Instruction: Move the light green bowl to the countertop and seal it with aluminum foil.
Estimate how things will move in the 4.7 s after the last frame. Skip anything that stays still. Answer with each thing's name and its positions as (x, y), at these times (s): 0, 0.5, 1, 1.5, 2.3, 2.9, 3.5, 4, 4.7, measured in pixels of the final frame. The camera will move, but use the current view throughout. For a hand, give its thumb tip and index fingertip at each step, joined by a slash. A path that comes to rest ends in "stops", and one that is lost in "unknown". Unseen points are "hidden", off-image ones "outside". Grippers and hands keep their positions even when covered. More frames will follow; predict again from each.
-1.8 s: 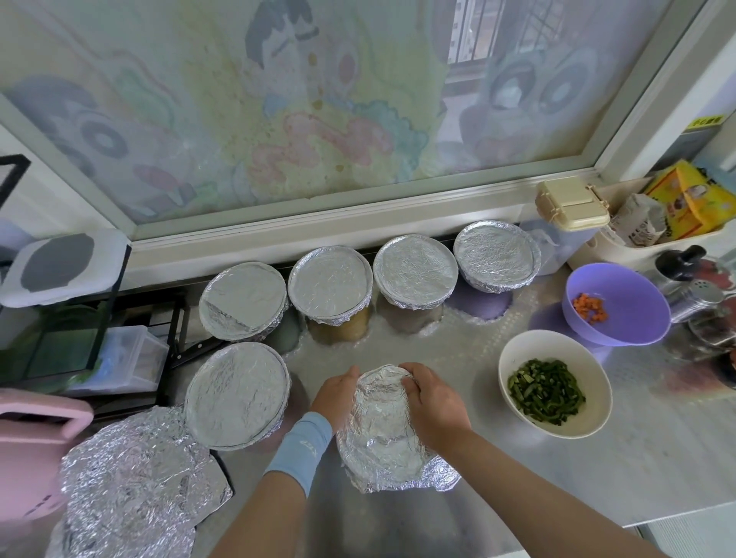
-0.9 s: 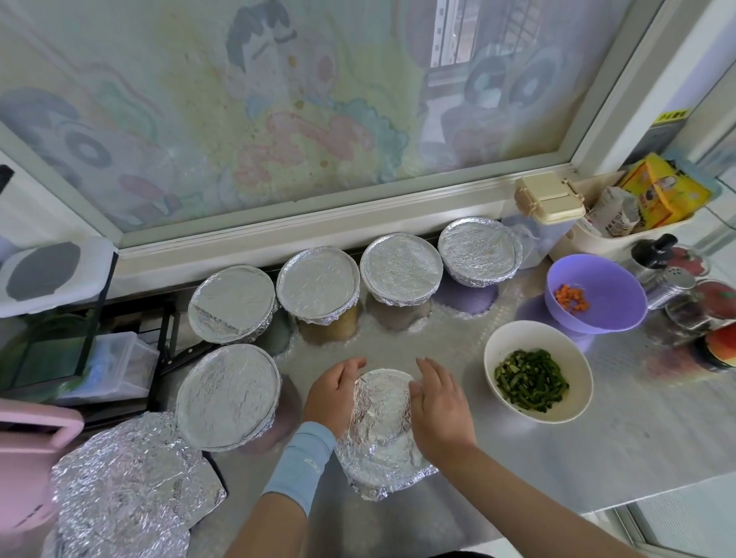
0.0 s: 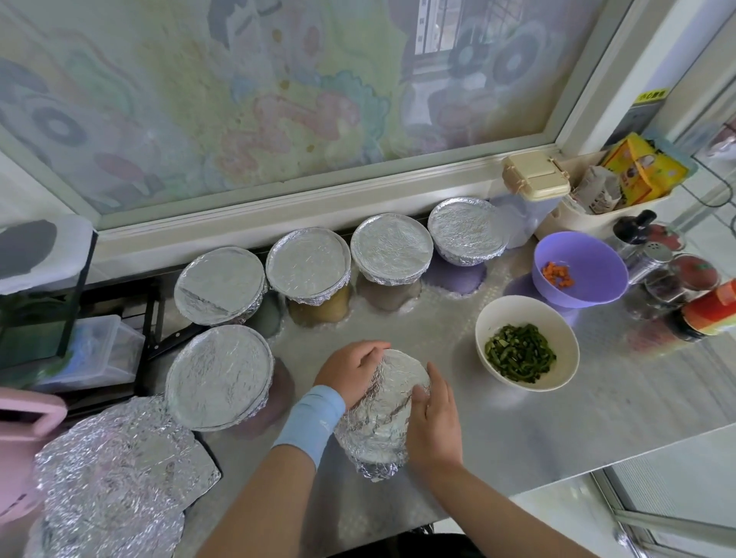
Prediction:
foil-covered bowl: (382, 410) (382, 405) (388, 400) (394, 399) (390, 397) (387, 398) stops
left hand: (379, 347)/(391, 346) (335, 369)/(352, 359) (342, 370)/(349, 356) (362, 368)/(361, 345) (352, 364)/(358, 347) (362, 353)/(372, 340) (344, 353)/(363, 354) (326, 354)/(355, 353) (322, 383)/(355, 369)
right hand: (418, 386)/(427, 363) (429, 363)/(435, 343) (442, 375)/(438, 392) (434, 363)/(431, 378) (413, 361)/(404, 347) (401, 353)/(389, 340) (413, 359)/(402, 347) (435, 356)/(424, 350) (434, 382)/(427, 362)

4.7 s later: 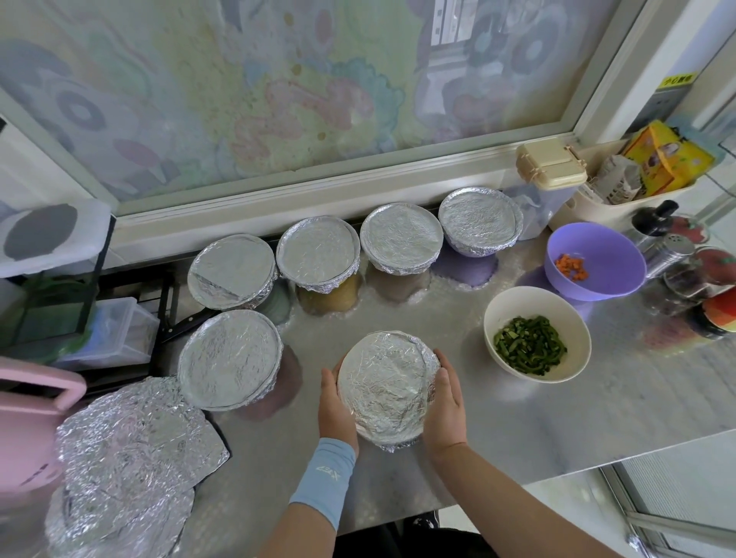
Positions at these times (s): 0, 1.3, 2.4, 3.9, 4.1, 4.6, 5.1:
foil-covered bowl: (389, 388) (390, 394) (397, 396) (406, 399) (408, 401) stops
left hand: (329, 368)/(362, 356) (359, 343)/(366, 336) (363, 348)/(370, 353) (374, 343)/(383, 346) (375, 345)/(386, 339) (386, 342)/(393, 342) (397, 345)/(402, 345)
right hand: (440, 370)/(434, 350) (380, 340)/(375, 335) (378, 340)/(378, 341) (392, 342)/(389, 342) (401, 342)/(400, 327) (407, 341)/(403, 340) (411, 347)/(410, 344)

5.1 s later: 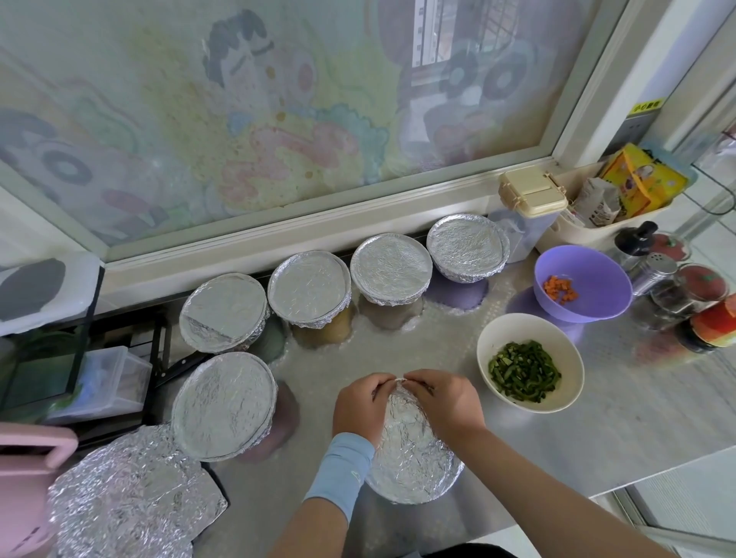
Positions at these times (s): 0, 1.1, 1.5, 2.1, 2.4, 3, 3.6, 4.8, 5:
foil-covered bowl: (409, 442) (417, 439) (421, 439) (423, 441) (423, 441) (422, 434) (426, 437) (397, 452) (389, 444)
left hand: (392, 381)/(397, 381) (398, 377)/(404, 376) (390, 380)/(401, 381) (391, 379)/(400, 393) (411, 380)/(416, 373) (387, 379)/(397, 375) (408, 374)/(415, 373) (375, 389)/(387, 386) (354, 391)/(367, 389)
right hand: (406, 383)/(405, 379) (415, 378)/(413, 383) (419, 379)/(417, 380) (418, 379)/(419, 368) (423, 380)/(419, 378) (425, 378)/(421, 372) (421, 376)/(416, 376) (392, 390)/(388, 387) (390, 386)/(389, 381)

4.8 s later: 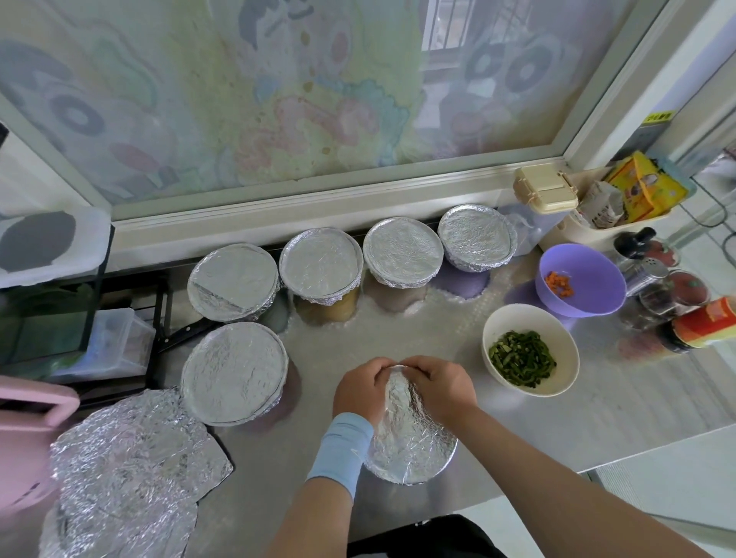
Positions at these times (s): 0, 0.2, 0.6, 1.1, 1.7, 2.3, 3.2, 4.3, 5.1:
foil-covered bowl: (405, 426) (397, 418) (400, 420) (401, 417) (396, 401) (399, 394) (400, 397) (403, 398) (408, 402)
left hand: (387, 366)/(397, 363) (366, 366)/(378, 366) (379, 362)/(388, 361) (371, 359)/(379, 359) (372, 346)/(379, 346) (361, 352)/(374, 346) (372, 347)/(379, 348) (374, 347)/(382, 348) (389, 346)/(394, 348)
right hand: (403, 368)/(398, 365) (401, 364)/(399, 359) (401, 364)/(397, 365) (394, 357)/(387, 358) (392, 347)/(389, 349) (402, 341)/(395, 343) (396, 344)/(391, 348) (402, 345)/(395, 344) (405, 348)/(403, 349)

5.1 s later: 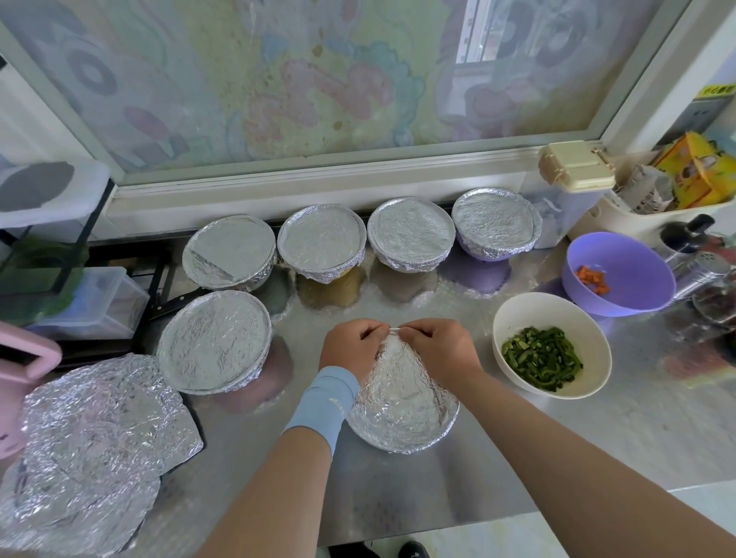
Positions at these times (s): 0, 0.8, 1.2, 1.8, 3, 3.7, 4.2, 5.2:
left hand: (383, 326)/(389, 329) (371, 332)/(381, 335) (386, 328)/(398, 335) (376, 332)/(392, 329) (371, 333)/(380, 340) (369, 344)/(380, 330) (401, 343)/(395, 315) (393, 398)/(364, 344)
right hand: (400, 330)/(398, 331) (415, 329)/(413, 339) (411, 329)/(405, 334) (421, 329)/(417, 338) (437, 333)/(429, 339) (452, 350)/(439, 337) (428, 359)/(431, 325) (420, 387)/(438, 340)

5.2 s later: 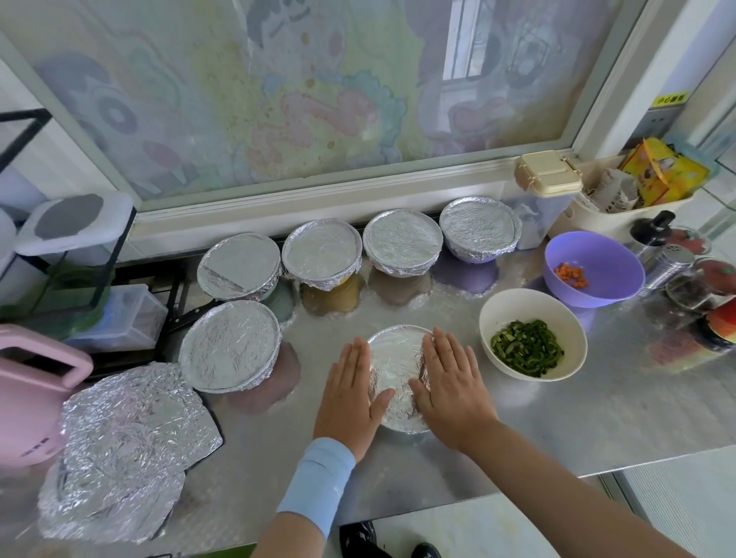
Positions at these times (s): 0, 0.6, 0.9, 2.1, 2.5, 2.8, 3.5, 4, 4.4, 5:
foil-covered bowl: (400, 379) (404, 377) (403, 377) (417, 380) (414, 380) (418, 383) (421, 384) (425, 387) (430, 388) (423, 389)
left hand: (391, 386)/(363, 341) (431, 424)/(377, 348) (419, 431)/(378, 345) (402, 352)/(391, 330) (413, 351)/(411, 324) (407, 353)/(405, 329) (416, 353)/(414, 330) (421, 354)/(412, 333) (427, 355)/(417, 328) (397, 366)/(390, 341)
right hand: (414, 375)/(430, 334) (425, 372)/(433, 334) (424, 373)/(434, 334) (439, 374)/(449, 338) (427, 354)/(428, 320) (438, 362)/(442, 327) (432, 355)/(432, 321) (431, 357)/(434, 320) (442, 357)/(449, 322) (442, 361)/(449, 325)

